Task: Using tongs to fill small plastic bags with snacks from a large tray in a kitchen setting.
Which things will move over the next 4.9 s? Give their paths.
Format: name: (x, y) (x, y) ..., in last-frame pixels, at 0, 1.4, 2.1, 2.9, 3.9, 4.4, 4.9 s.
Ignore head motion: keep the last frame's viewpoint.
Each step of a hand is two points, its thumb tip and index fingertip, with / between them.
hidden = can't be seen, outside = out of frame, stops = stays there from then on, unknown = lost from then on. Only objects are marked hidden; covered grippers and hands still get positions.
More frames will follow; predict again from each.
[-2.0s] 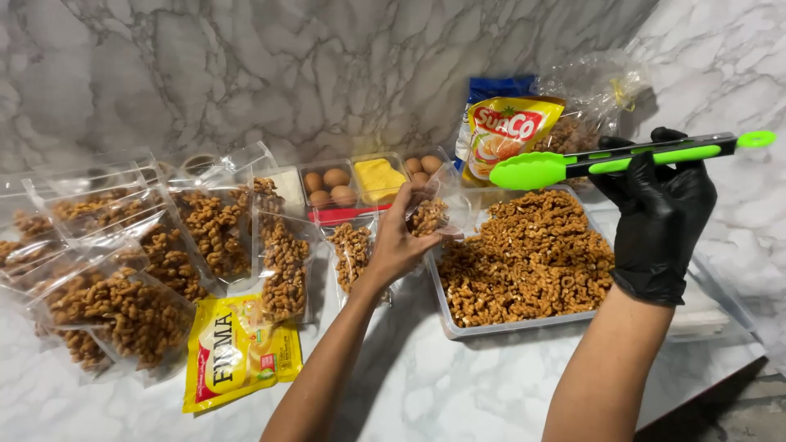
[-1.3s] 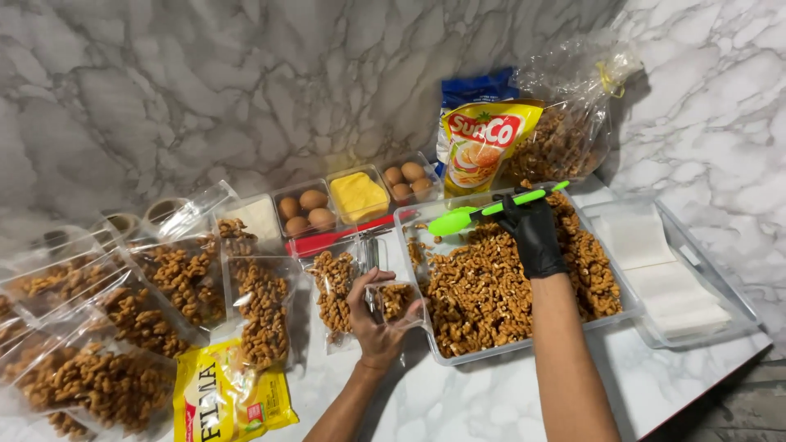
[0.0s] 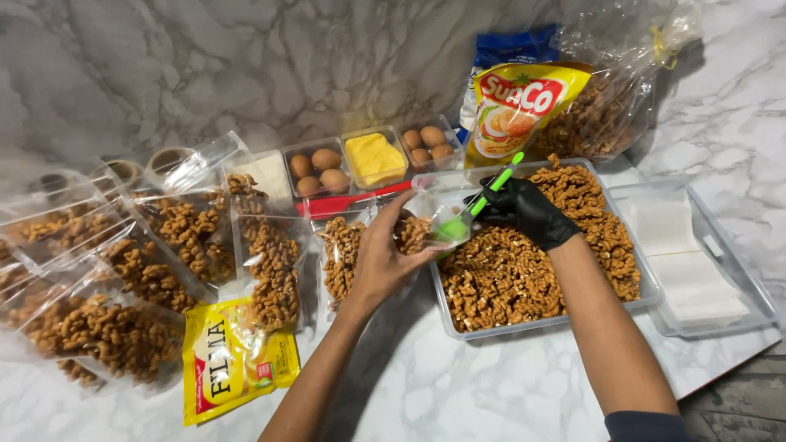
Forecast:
green silicone-tipped tongs: (483, 200) (519, 161) (519, 166) (479, 202) (539, 154) (500, 142) (533, 165)
small clear plastic bag of snacks: (419, 230) (421, 232) (401, 213) (402, 220) (410, 223) (407, 227) (403, 217)
left hand: (448, 250)/(414, 183) (444, 265)/(407, 183) (425, 226)/(385, 169) (431, 244)/(392, 175) (438, 257)/(405, 181) (438, 255)/(404, 182) (428, 241)/(392, 174)
right hand: (480, 190)/(475, 185) (526, 151)/(530, 146) (526, 153)/(533, 145) (470, 188)/(473, 194) (550, 129)/(552, 141) (497, 116)/(513, 104) (536, 147)/(546, 140)

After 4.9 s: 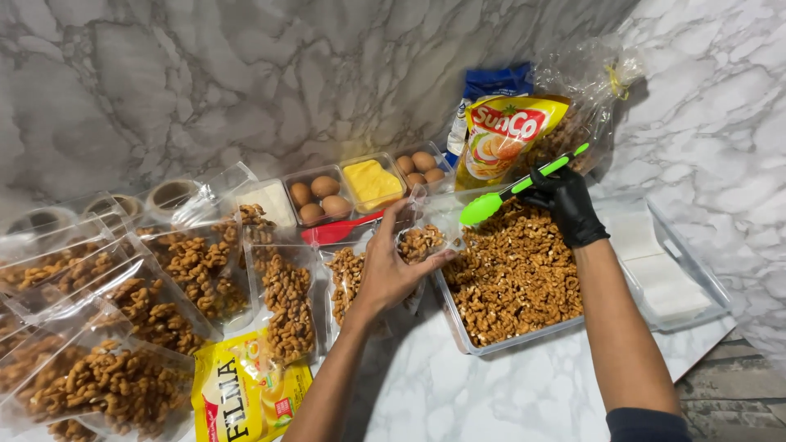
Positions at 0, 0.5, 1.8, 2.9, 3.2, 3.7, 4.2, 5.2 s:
green silicone-tipped tongs: (523, 184) (487, 201) (506, 197) (505, 166) (561, 144) (482, 190) (503, 167) (409, 186)
small clear plastic bag of snacks: (425, 237) (424, 238) (428, 243) (431, 248) (406, 229) (390, 215) (375, 211) (382, 213)
left hand: (452, 259)/(410, 197) (453, 258)/(410, 199) (458, 269)/(419, 203) (464, 268)/(419, 204) (437, 241)/(389, 193) (427, 224)/(369, 175) (410, 218)/(353, 171) (420, 220)/(362, 175)
right hand: (527, 169)/(533, 162) (474, 185)/(474, 177) (505, 182)/(506, 181) (492, 151)/(506, 130) (570, 132)/(580, 116) (477, 174)/(485, 167) (493, 168)/(510, 142) (395, 194)/(411, 163)

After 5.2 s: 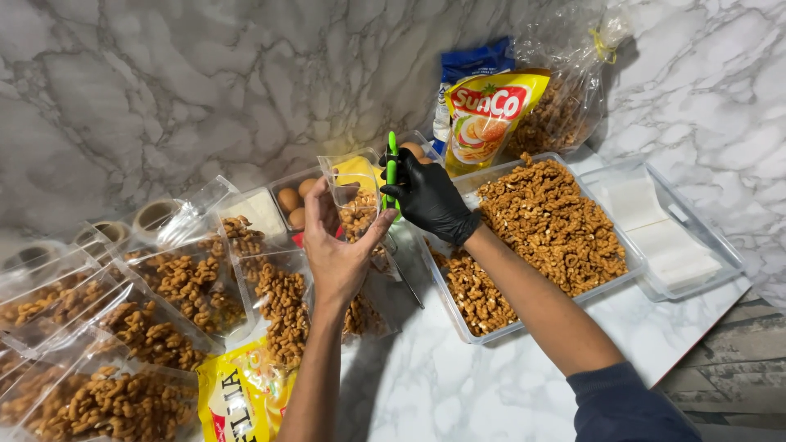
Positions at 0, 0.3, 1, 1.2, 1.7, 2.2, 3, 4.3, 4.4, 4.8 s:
green silicone-tipped tongs: (392, 179) (403, 171) (526, 97) (499, 120) (481, 144) (482, 153) (505, 167) (518, 136) (497, 149) (476, 169)
small clear plastic bag of snacks: (360, 211) (361, 210) (405, 227) (412, 230) (428, 239) (430, 238) (407, 226) (425, 236) stops
left hand: (398, 215)/(336, 175) (396, 217)/(334, 175) (437, 235)/(378, 186) (439, 237)/(386, 186) (451, 255)/(412, 193) (449, 260)/(408, 191) (435, 234)/(391, 185) (450, 247)/(403, 191) (444, 248)/(402, 192) (441, 253)/(398, 192)
right hand: (379, 189)/(392, 156) (383, 182)/(392, 150) (534, 94)/(549, 47) (502, 125)/(508, 79) (487, 144)/(481, 117) (475, 161)/(478, 136) (498, 153)/(514, 136) (520, 123)/(526, 101) (497, 136)/(503, 117) (470, 154)/(485, 134)

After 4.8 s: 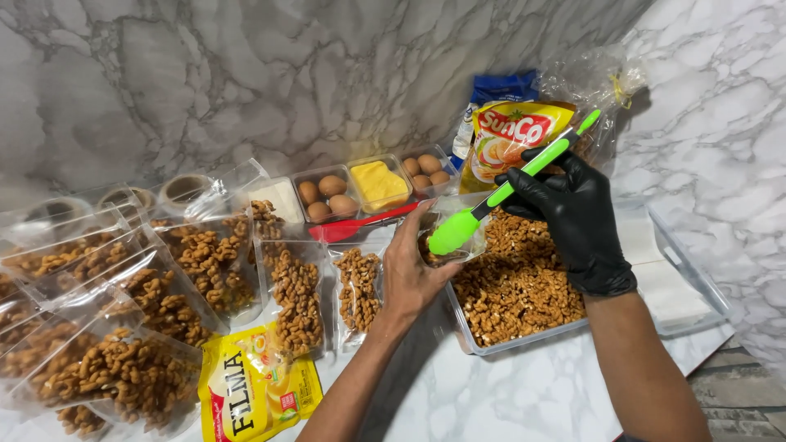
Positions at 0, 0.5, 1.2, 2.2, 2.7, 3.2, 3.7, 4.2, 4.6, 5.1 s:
green silicone-tipped tongs: (511, 185) (515, 187) (540, 178) (618, 161) (521, 211) (512, 242) (526, 295) stops
small clear plastic bag of snacks: (445, 244) (446, 245) (444, 243) (435, 239) (430, 235) (435, 241) (447, 250) (423, 302) (414, 371) (408, 385)
left hand: (462, 262)/(430, 198) (468, 264)/(439, 200) (469, 259)/(433, 201) (463, 248)/(422, 195) (457, 244)/(410, 192) (465, 250)/(418, 195) (481, 262)/(432, 207) (391, 311)/(400, 273) (377, 408)/(374, 362) (412, 431)/(378, 359)
right hand: (507, 171)/(520, 155) (509, 175)/(524, 155) (533, 174)/(546, 153) (612, 158)/(650, 128) (515, 209)/(535, 191) (554, 232)/(567, 225) (477, 253)/(477, 225) (460, 261)/(456, 254) (458, 357)/(448, 348) (454, 358)/(437, 338)

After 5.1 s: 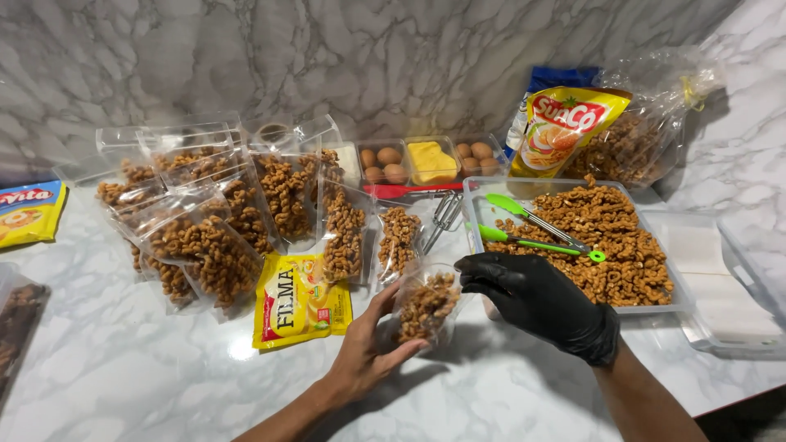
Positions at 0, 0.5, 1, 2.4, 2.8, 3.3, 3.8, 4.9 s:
small clear plastic bag of snacks: (427, 304) (427, 304) (438, 298) (438, 261) (438, 259) (428, 254) (377, 230) (390, 228)
left hand: (425, 347)/(405, 279) (435, 348)/(419, 279) (433, 350)/(435, 299) (450, 242)/(440, 214) (432, 225)/(450, 214) (396, 201)/(425, 194) (312, 170)/(347, 154) (316, 184)/(339, 159)
right hand: (473, 289)/(460, 267) (466, 298)/(462, 291) (498, 286)/(489, 283) (463, 235)/(462, 208) (459, 259)/(453, 233) (487, 233)/(475, 182) (409, 302)/(407, 250) (435, 284)/(431, 285)

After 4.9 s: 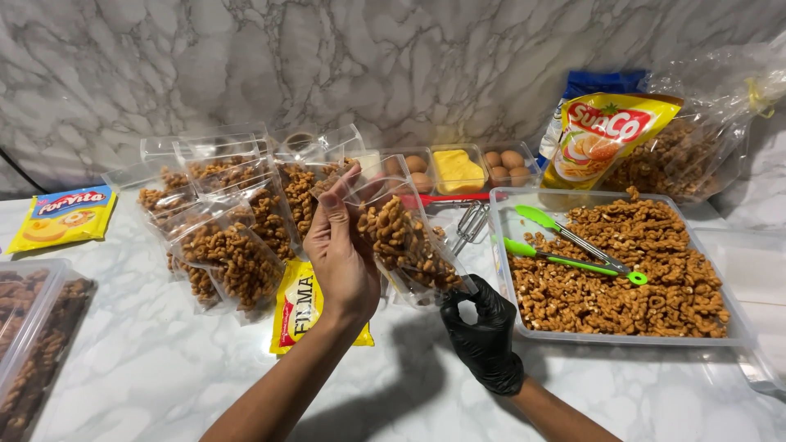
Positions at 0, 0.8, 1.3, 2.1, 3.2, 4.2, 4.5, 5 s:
left hand: (329, 196)/(354, 170) (331, 198)/(361, 172) (331, 208)/(353, 173) (333, 197)/(347, 165) (340, 190)/(357, 162) (341, 192)/(372, 171) (350, 197)/(378, 171) (333, 197)/(354, 169)
right hand: (452, 299)/(448, 300) (432, 305)/(443, 297) (430, 294)/(441, 287) (436, 291)/(444, 295) (439, 283)/(440, 274) (446, 290)/(454, 297) (442, 294)/(449, 290) (435, 299)/(429, 289)

